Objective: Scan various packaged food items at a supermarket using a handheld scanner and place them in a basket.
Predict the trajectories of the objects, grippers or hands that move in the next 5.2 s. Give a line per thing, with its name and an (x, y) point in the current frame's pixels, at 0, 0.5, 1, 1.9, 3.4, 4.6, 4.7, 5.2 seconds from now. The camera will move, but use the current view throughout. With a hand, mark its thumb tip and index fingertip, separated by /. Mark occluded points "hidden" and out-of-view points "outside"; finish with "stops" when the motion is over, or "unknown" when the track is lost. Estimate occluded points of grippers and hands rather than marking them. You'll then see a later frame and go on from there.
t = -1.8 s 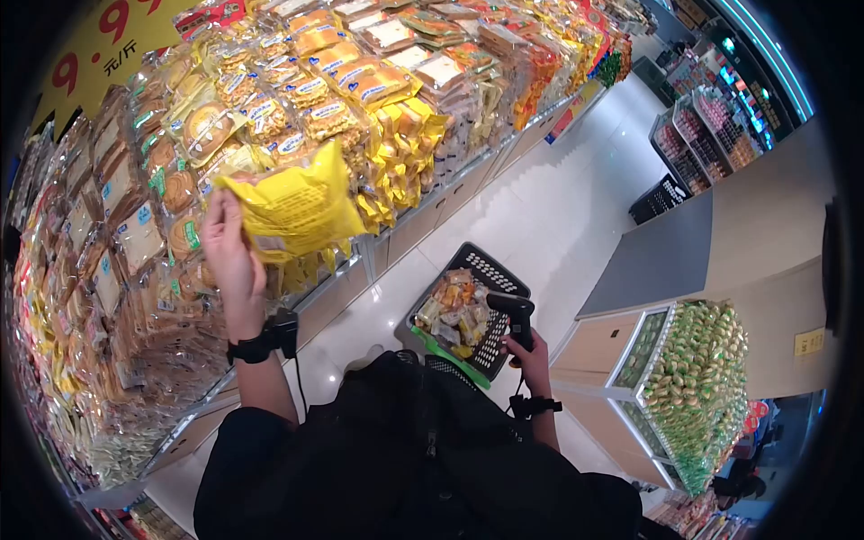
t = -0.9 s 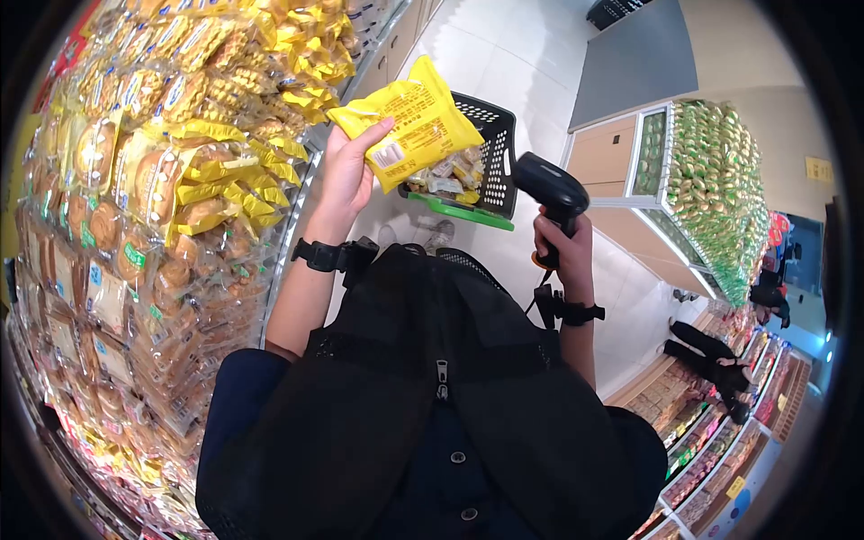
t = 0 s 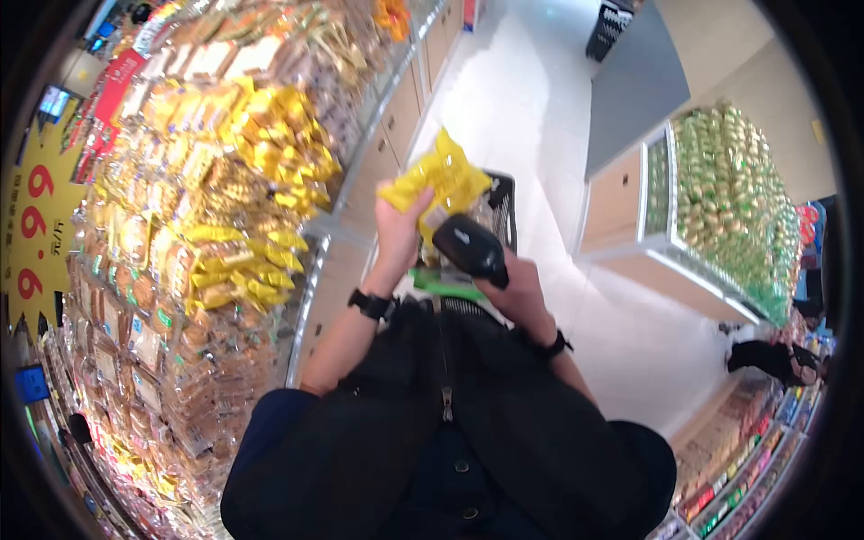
black handheld barcode scanner: (471, 248) (519, 238) (548, 245) (507, 252) (499, 268) (476, 274) (463, 282) (446, 288)
yellow bun packet: (437, 182) (483, 175) (448, 180) hidden hidden hidden hidden hidden
left hand: (430, 188)/(409, 179) (477, 179)/(458, 171) (435, 172)/(423, 163) (412, 207)/(421, 216) (185, 230)/(167, 229) (155, 227)/(135, 221) (154, 229)/(133, 222) (152, 235)/(130, 210)
right hand: (477, 281)/(483, 257) (518, 264)/(523, 241) (539, 263)/(545, 248) (502, 268)/(514, 258) (493, 279)/(503, 269) (469, 290)/(482, 278) (458, 299)/(470, 287) (436, 303)/(450, 291)

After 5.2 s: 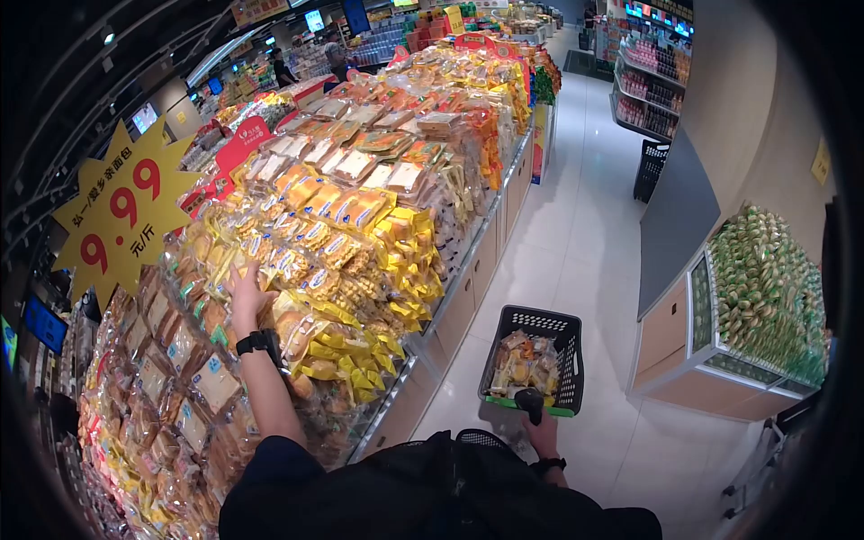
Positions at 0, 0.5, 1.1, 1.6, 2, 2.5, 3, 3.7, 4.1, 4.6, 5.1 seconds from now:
black handheld barcode scanner: (531, 402) (549, 387) (564, 364) (581, 360) (587, 340) (578, 341) (562, 345) (600, 340) (620, 371) (591, 392) (575, 388)
yellow bun packet: (243, 273) (230, 249) (471, 304) (494, 294) (468, 298) (473, 302) (504, 316) (541, 324) (538, 347) hidden hidden
left hand: (270, 292)/(254, 259) (250, 267)/(235, 240) (465, 305)/(459, 292) (471, 291)/(487, 286) (444, 298)/(458, 291) (473, 315)/(465, 292) (501, 328)/(497, 301) (544, 332)/(537, 311) (542, 337)/(537, 338) (536, 409)/(537, 396) (529, 401)/(533, 391)
right hand: (521, 415)/(533, 406) (543, 402)/(551, 392) (561, 376)/(567, 367) (577, 372)/(579, 370) (576, 352)/(579, 348) (566, 354)/(569, 355) (553, 363)/(554, 356) (594, 354)/(598, 346) (616, 380)/(619, 379) (591, 403)/(597, 399) (574, 398)/(578, 387)

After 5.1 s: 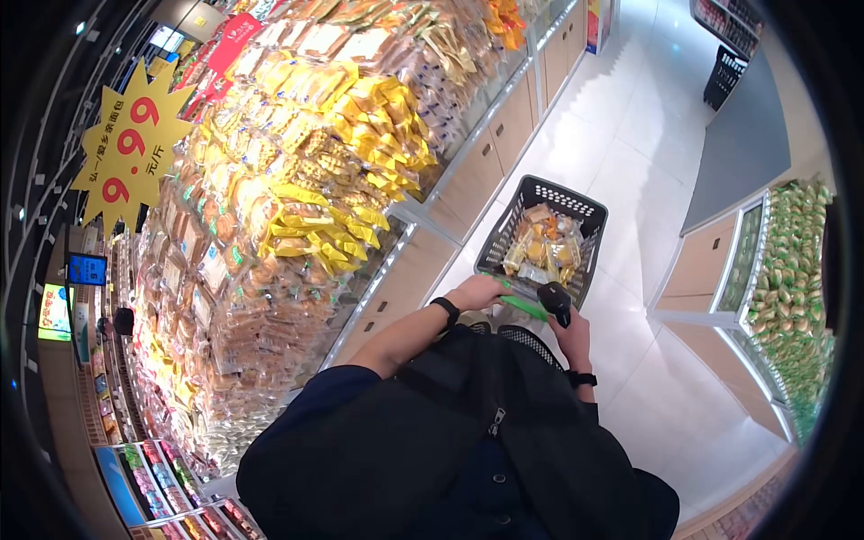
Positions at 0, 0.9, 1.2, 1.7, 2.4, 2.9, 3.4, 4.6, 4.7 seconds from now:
black handheld barcode scanner: (555, 301) (561, 269) (576, 248) (605, 223) (572, 194) (580, 183) (589, 189) (613, 185) (619, 171)
black shopping basket with green handle: (544, 243) (556, 205) (559, 205) (564, 199) (563, 182) (570, 176) stops
oblong yellow cake packet: hidden hidden hidden hidden (329, 64) (329, 64) (329, 64) (371, 83) (408, 101)
left hand: (503, 300)/(512, 289) (515, 243)/(533, 238) (513, 236)/(524, 233) (521, 224)/(527, 224) (537, 214)/(544, 204) (486, 130)/(476, 131) (335, 66)/(323, 63) (364, 78)/(340, 75) (404, 93)/(392, 85)
right hand: (549, 314)/(560, 301) (551, 278)/(567, 275) (564, 256)/(580, 253) (599, 233)/(611, 230) (573, 207)/(579, 198) (579, 192)/(584, 186) (587, 200)/(590, 194) (608, 194)/(612, 197) (615, 182)/(619, 188)

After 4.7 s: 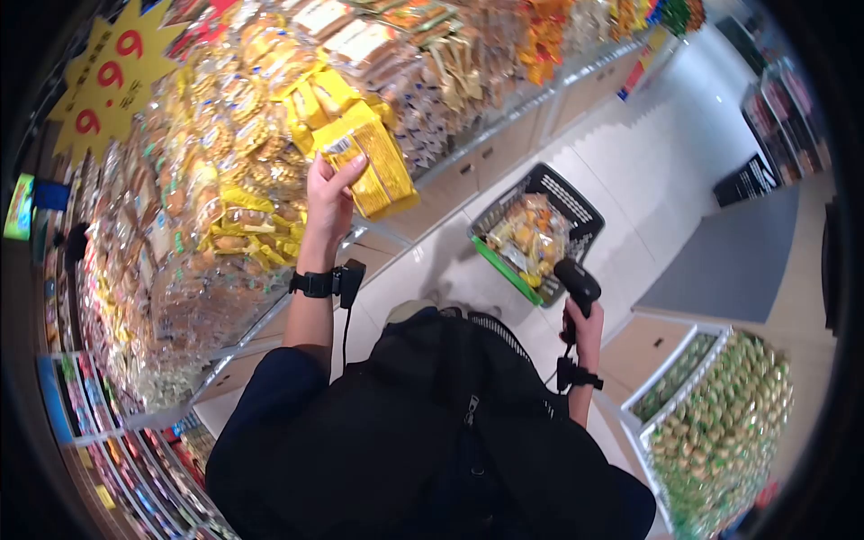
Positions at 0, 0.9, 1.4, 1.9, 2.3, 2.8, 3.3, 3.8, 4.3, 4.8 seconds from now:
black handheld barcode scanner: (578, 285) (473, 296) (427, 286) (484, 280) (573, 304) (582, 338) (571, 324) (537, 295) (502, 281) (470, 278)
oblong yellow cake packet: (365, 159) (422, 243) (424, 233) (465, 232) (488, 226) (526, 240) (561, 247) hidden hidden hidden
left hand: (360, 155)/(354, 130) (426, 253)/(419, 219) (421, 256)/(417, 216) (467, 254)/(461, 212) (498, 229)/(484, 196) (538, 224)/(526, 212) (527, 219)/(524, 222) (463, 265)/(460, 256) (350, 170)/(350, 164) (254, 102)/(247, 99)
right hand: (567, 295)/(569, 300) (455, 310)/(460, 311) (410, 299)/(417, 300) (465, 298)/(477, 283) (561, 315)/(575, 308) (575, 346)/(584, 348) (564, 333)/(573, 335) (526, 304)/(538, 296) (491, 291)/(505, 285) (457, 289)/(474, 279)

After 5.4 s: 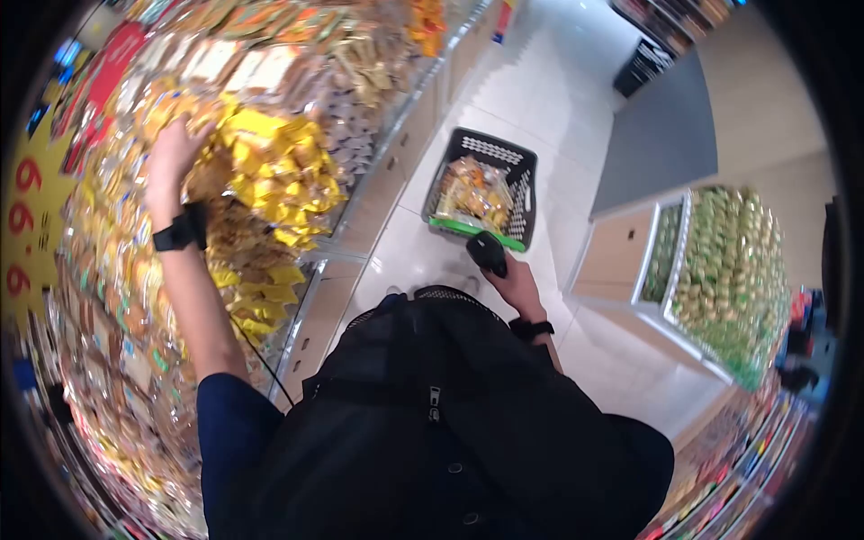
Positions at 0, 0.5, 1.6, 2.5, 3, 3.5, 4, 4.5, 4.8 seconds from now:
black handheld barcode scanner: (487, 252) (516, 254) (521, 225) (582, 250) (592, 252) (588, 250) (554, 237) (516, 233) (493, 241)
oblong yellow cake packet: (200, 121) (197, 119) (416, 199) (544, 214) (517, 196) (481, 182) (491, 193) hidden hidden
left hand: (213, 121)/(187, 113) (214, 129)/(194, 116) (382, 191)/(408, 180) (538, 228)/(535, 182) (512, 185)/(507, 179) (483, 179)/(475, 181) (474, 234)/(478, 220) (465, 237)/(468, 224) (419, 193)/(411, 190)
right hand: (485, 266)/(496, 254) (512, 267)/(520, 257) (513, 246)/(516, 240) (575, 266)/(573, 249) (583, 265)/(584, 263) (581, 261)/(585, 256) (548, 247)/(558, 247) (515, 246)/(519, 242) (499, 249)/(503, 248)

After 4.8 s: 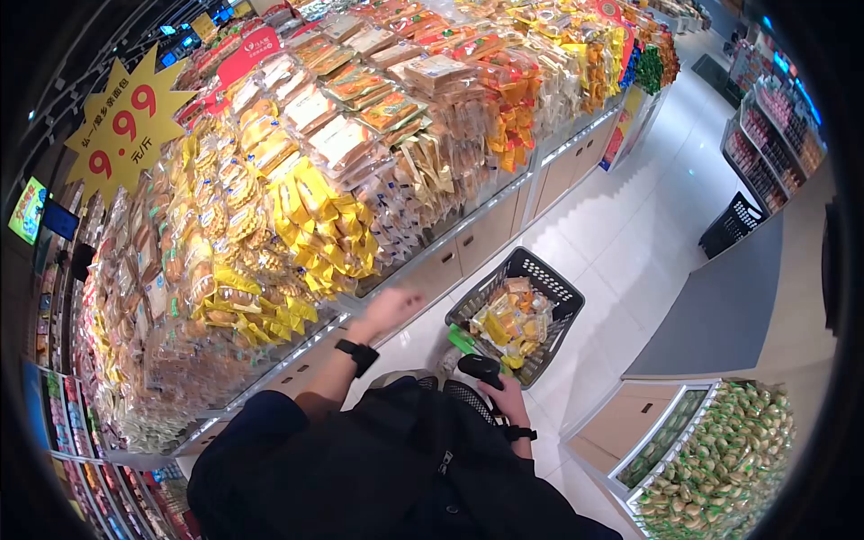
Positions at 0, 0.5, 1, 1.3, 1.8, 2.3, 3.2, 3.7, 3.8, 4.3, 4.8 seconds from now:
black handheld barcode scanner: (481, 370) (484, 362) (496, 348) (500, 340) (514, 323) (531, 306) (562, 284) (565, 278) (562, 278) (561, 276) (591, 304)
clear sandwich packet with blue stripe: (342, 142) (342, 142) (342, 142) (342, 142) (346, 140) (337, 136) (489, 197) (511, 240) (510, 243) (509, 250) (535, 249)
left hand: (423, 301)/(421, 295) (347, 150)/(339, 141) (361, 158)/(340, 123) (362, 154)/(340, 119) (360, 149)/(339, 110) (355, 138)/(328, 100) (489, 179)/(496, 174) (521, 229)/(518, 222) (522, 234)/(517, 228) (528, 242)/(518, 239) (554, 244)/(550, 235)
right hand: (481, 379)/(488, 380) (486, 378)/(487, 369) (491, 361)/(496, 354) (494, 352)/(498, 349) (509, 334)/(513, 334) (529, 316)/(532, 314) (553, 297)/(558, 290) (554, 292)/(563, 282) (554, 296)/(561, 282) (559, 296)/(564, 277) (584, 319)/(590, 310)

